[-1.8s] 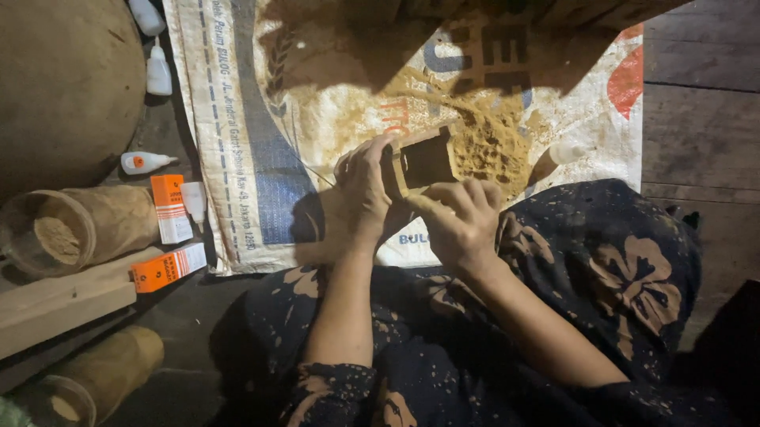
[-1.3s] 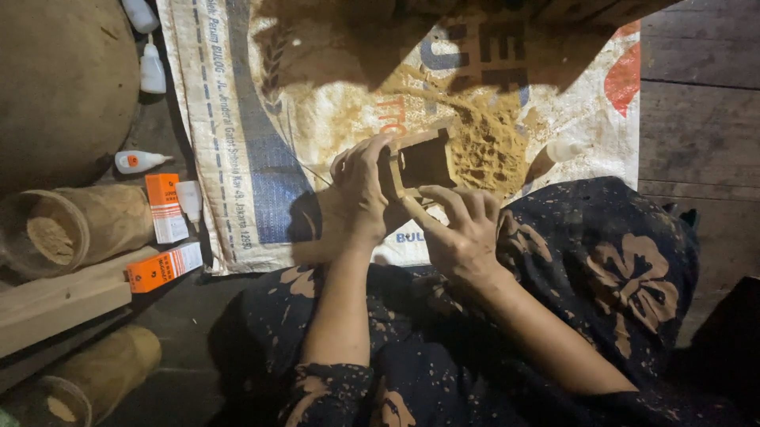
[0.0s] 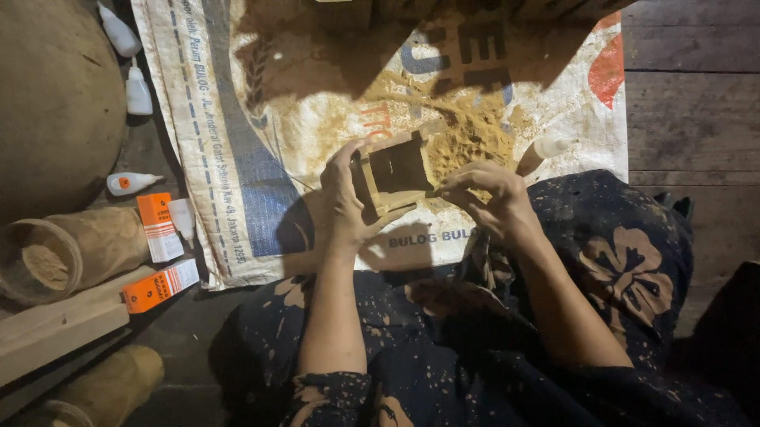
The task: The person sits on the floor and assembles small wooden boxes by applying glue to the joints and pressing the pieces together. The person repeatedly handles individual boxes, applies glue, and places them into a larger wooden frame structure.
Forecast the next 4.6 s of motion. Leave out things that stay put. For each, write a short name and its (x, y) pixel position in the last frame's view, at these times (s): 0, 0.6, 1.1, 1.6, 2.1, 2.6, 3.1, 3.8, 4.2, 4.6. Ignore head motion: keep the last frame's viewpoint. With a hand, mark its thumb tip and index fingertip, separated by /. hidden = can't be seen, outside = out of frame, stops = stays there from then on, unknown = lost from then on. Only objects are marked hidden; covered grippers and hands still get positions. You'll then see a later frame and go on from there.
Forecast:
white glue bottle: (552, 145) (552, 145) (552, 145) (552, 145) (552, 145) (552, 145) (552, 145) (519, 138) (456, 128) (488, 127)
left hand: (410, 207)/(362, 144) (403, 207)/(361, 144) (409, 212)/(366, 146) (414, 203)/(375, 145) (393, 182)/(389, 153) (388, 173)/(390, 149) (417, 207)/(378, 149) (413, 209)/(368, 144) stops
right hand: (443, 195)/(444, 193) (439, 192)/(435, 178) (470, 171)/(471, 169) (462, 151)/(461, 159) (398, 165)/(394, 164) (403, 180)/(390, 169) (528, 169)/(566, 158) (500, 144)/(522, 131) (440, 151)/(451, 122) (470, 144)/(478, 119)

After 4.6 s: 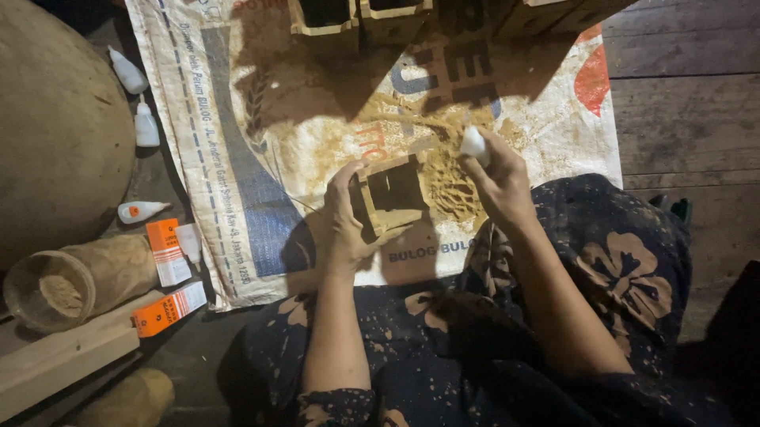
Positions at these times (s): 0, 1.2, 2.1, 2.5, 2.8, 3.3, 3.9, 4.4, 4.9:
white glue bottle: (474, 144) (445, 179) (445, 178) (440, 183) (405, 203) (392, 204) (405, 199) (424, 202) (405, 238)
left hand: (410, 228)/(362, 165) (408, 220)/(356, 163) (409, 220)/(357, 162) (418, 217)/(372, 163) (391, 200)/(368, 161) (397, 196)/(370, 163) (391, 201)/(369, 164) (398, 217)/(365, 164) (396, 218)/(353, 163)
right hand: (459, 159)/(466, 136) (450, 178)/(449, 168) (452, 179)/(452, 170) (446, 180)/(447, 171) (417, 196)/(414, 187) (407, 201)/(399, 192) (418, 192)/(413, 187) (433, 196)/(435, 188) (425, 228)/(420, 224)

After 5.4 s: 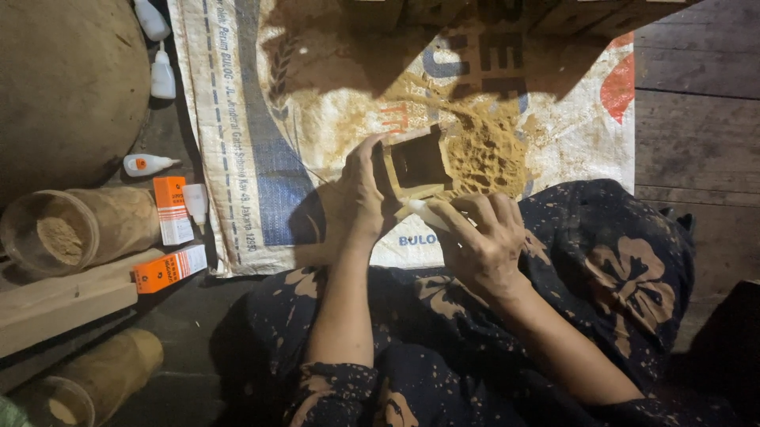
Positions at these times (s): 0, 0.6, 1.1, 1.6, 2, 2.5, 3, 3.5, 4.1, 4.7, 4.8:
small wooden box: (413, 167) (413, 168) (408, 167) (409, 168) (406, 165) (402, 167) (413, 156) (512, 15) outside outside outside
white glue bottle: (430, 215) (449, 209) (488, 199) (481, 198) (511, 174) (537, 150) (552, 148) stops
left hand: (421, 195)/(378, 140) (428, 205)/(381, 138) (427, 202)/(377, 135) (427, 201)/(377, 136) (424, 201)/(373, 135) (432, 202)/(371, 130) (431, 206)/(374, 129) (415, 182)/(369, 129) (414, 181)/(374, 130) (401, 172)/(386, 148) (394, 173)/(386, 145)
right hand: (438, 214)/(438, 210) (458, 207)/(463, 202) (492, 199)/(495, 188) (489, 199)/(490, 193) (508, 178)/(522, 168) (524, 172)/(552, 143) (430, 178)/(431, 180) (512, 52)/(521, 49) (553, 6)/(524, 8) (515, 230)/(496, 200) (507, 275)/(487, 249)

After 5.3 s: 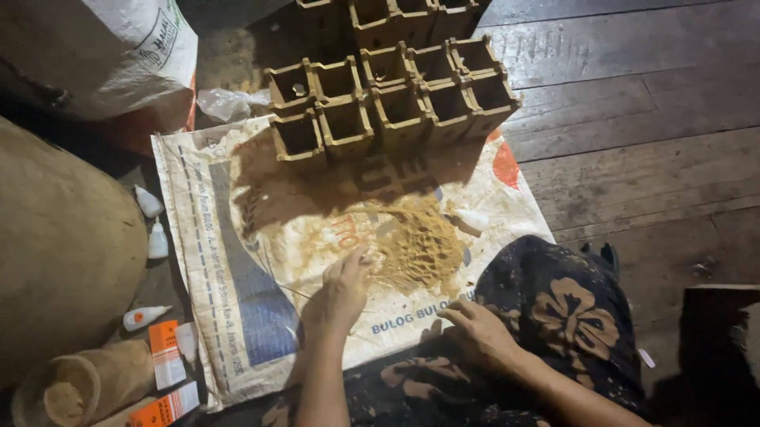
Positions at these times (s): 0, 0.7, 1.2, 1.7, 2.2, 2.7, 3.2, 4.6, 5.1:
small wooden box: (346, 128) (346, 128) (355, 142) (341, 239) (318, 245) (312, 246) (353, 256) (358, 266) (356, 266)
left hand: (363, 271)/(368, 252) (365, 269)/(358, 247) (349, 259)/(337, 240) (334, 266)/(343, 249) (329, 264)/(306, 251) (319, 265)/(298, 254) (355, 284)/(335, 287) (350, 278)/(345, 273) (344, 278)/(340, 269)
right hand: (446, 332)/(439, 315) (356, 160)/(341, 131) (359, 172)/(357, 157) (363, 256)/(354, 253) (369, 232)/(371, 205) (392, 240)/(393, 214) (423, 230)/(421, 234) (378, 243)/(380, 226) (377, 244)/(382, 229)

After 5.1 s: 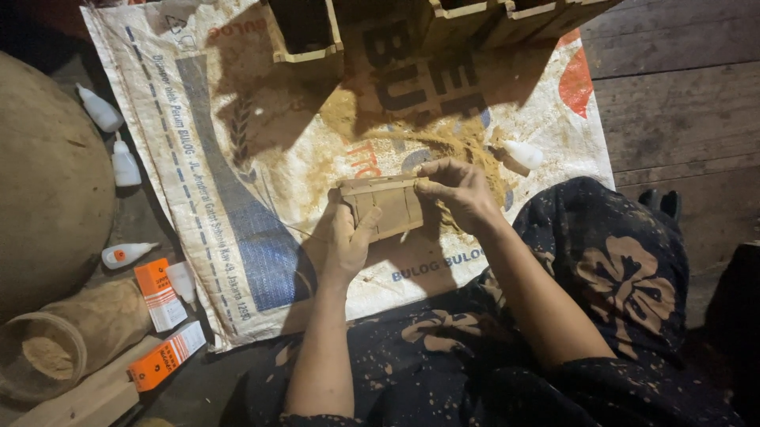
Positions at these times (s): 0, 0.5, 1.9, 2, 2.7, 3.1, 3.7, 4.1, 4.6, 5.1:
left hand: (367, 221)/(360, 208) (368, 219)/(359, 202) (388, 226)/(365, 217) (388, 225)/(365, 218) (390, 221)/(366, 216) (389, 223)/(364, 215) (398, 226)/(368, 219) (399, 226)/(370, 217) (393, 226)/(368, 219) (406, 226)/(363, 214)
right hand: (416, 190)/(421, 169) (416, 191)/(424, 169) (400, 197)/(408, 174) (402, 194)/(411, 175) (400, 178)/(404, 169) (408, 172)/(408, 160) (442, 173)/(444, 168) (399, 189)/(399, 179) (386, 189)/(391, 174) (456, 178)/(459, 174)

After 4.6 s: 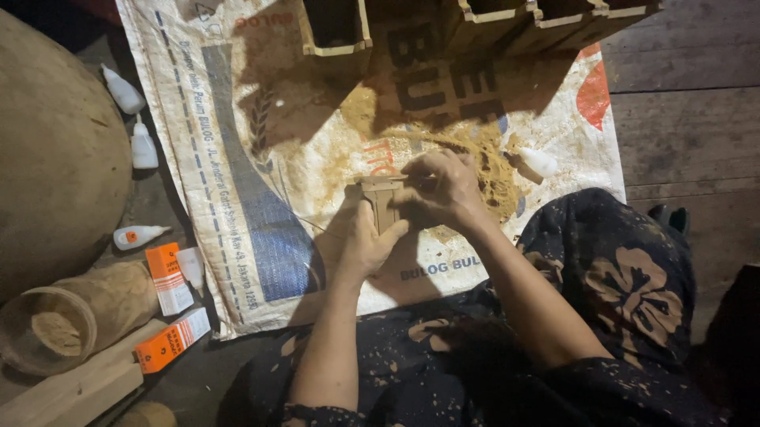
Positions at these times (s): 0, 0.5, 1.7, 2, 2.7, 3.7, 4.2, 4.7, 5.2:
small wooden box: (394, 203) (410, 206) (397, 201) (404, 202) (396, 203) (409, 200) (397, 201) (397, 203) (411, 200)
left hand: (408, 226)/(383, 217) (421, 226)/(378, 212) (392, 239)/(384, 221) (410, 230)/(384, 214) (390, 236)/(383, 225) (416, 228)/(386, 216) (396, 231)/(386, 213) (381, 239)/(381, 223) (416, 222)/(386, 220)
right hand: (404, 188)/(410, 173) (472, 182)/(475, 178) (400, 186)/(402, 172) (444, 162)/(446, 160) (399, 187)/(403, 183) (470, 175)/(477, 175) (401, 172)/(411, 170) (381, 182)/(388, 168) (473, 178)/(477, 173)

